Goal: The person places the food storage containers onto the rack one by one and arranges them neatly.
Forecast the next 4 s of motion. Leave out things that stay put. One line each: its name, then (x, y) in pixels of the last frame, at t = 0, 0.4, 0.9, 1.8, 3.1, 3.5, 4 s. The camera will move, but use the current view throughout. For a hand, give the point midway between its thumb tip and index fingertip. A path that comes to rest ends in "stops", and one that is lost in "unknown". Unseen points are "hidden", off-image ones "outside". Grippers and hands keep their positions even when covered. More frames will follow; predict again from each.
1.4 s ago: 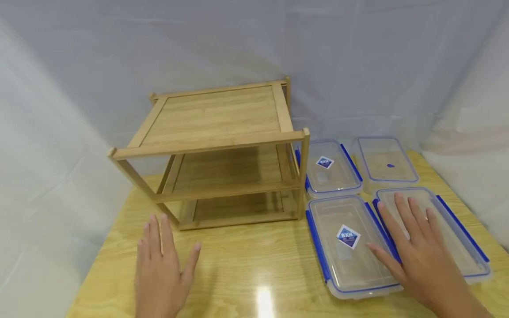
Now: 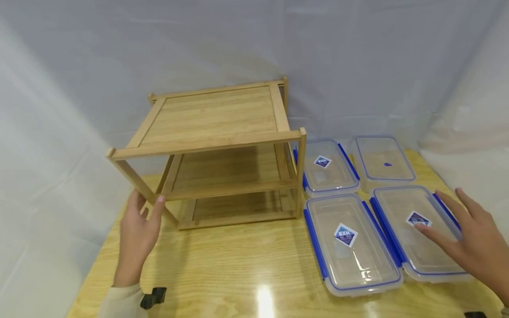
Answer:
large clear container with blue clips: (422, 231) (422, 231) (422, 231) (424, 233) (439, 220) (429, 202) hidden
right hand: (415, 207) (417, 214) (423, 216) (424, 213) (445, 200) (442, 186) unknown

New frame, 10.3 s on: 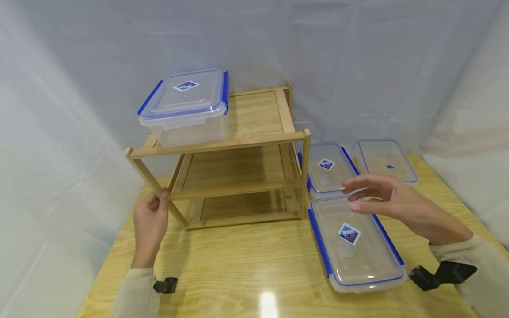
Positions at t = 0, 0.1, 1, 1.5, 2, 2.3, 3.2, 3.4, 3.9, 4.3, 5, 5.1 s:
large clear container with blue clips: (356, 243) (356, 243) (356, 243) (356, 243) (355, 243) (354, 243) (359, 242) (362, 242) (373, 230) (378, 210) (378, 167) hidden
right hand: (339, 193) (345, 194) (370, 208) (362, 214) (358, 218) (357, 220) (363, 219) (367, 218) (384, 211) (392, 196) (395, 161) unknown

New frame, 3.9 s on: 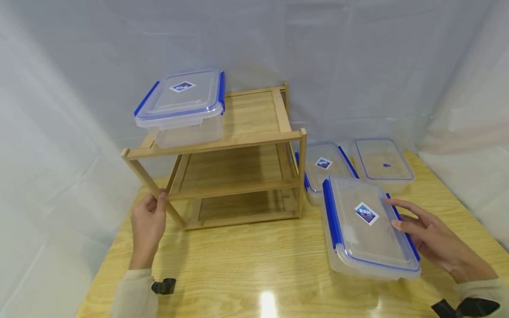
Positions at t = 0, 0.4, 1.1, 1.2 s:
large clear container with blue clips: (370, 228) (374, 208) (373, 166) hidden
right hand: (380, 209) (388, 194) (391, 160) unknown

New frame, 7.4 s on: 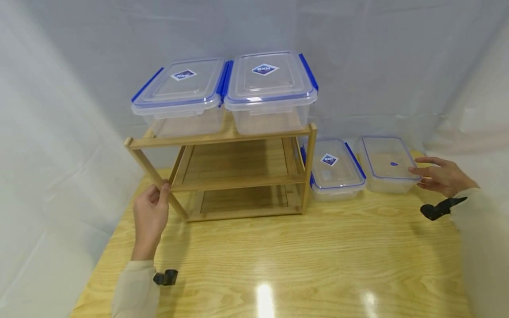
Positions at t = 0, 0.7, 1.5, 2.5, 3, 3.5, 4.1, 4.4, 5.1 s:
clear container with blue vent: (389, 163) (387, 163) (392, 160) (402, 165) (393, 184) (372, 214) (328, 233) (295, 233) (226, 200)
right hand: (398, 163) (395, 165) (405, 164) (422, 175) (416, 200) (397, 229) (357, 240) (328, 234) (254, 202)

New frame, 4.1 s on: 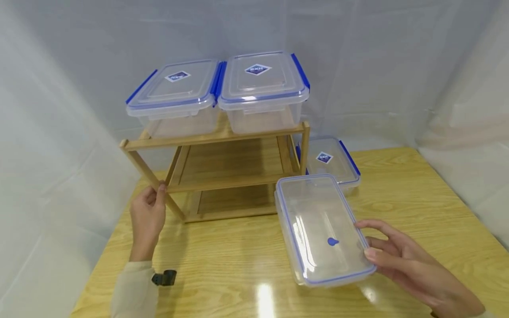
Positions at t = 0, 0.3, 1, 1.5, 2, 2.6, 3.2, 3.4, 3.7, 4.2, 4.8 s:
clear container with blue vent: (324, 230) (291, 230) (222, 199) (218, 177) (211, 170) (203, 162) (200, 159) stops
right hand: (352, 235) (323, 230) (249, 200) (238, 172) (232, 161) (225, 164) (219, 169) (220, 171) (227, 181) (267, 185) (328, 156)

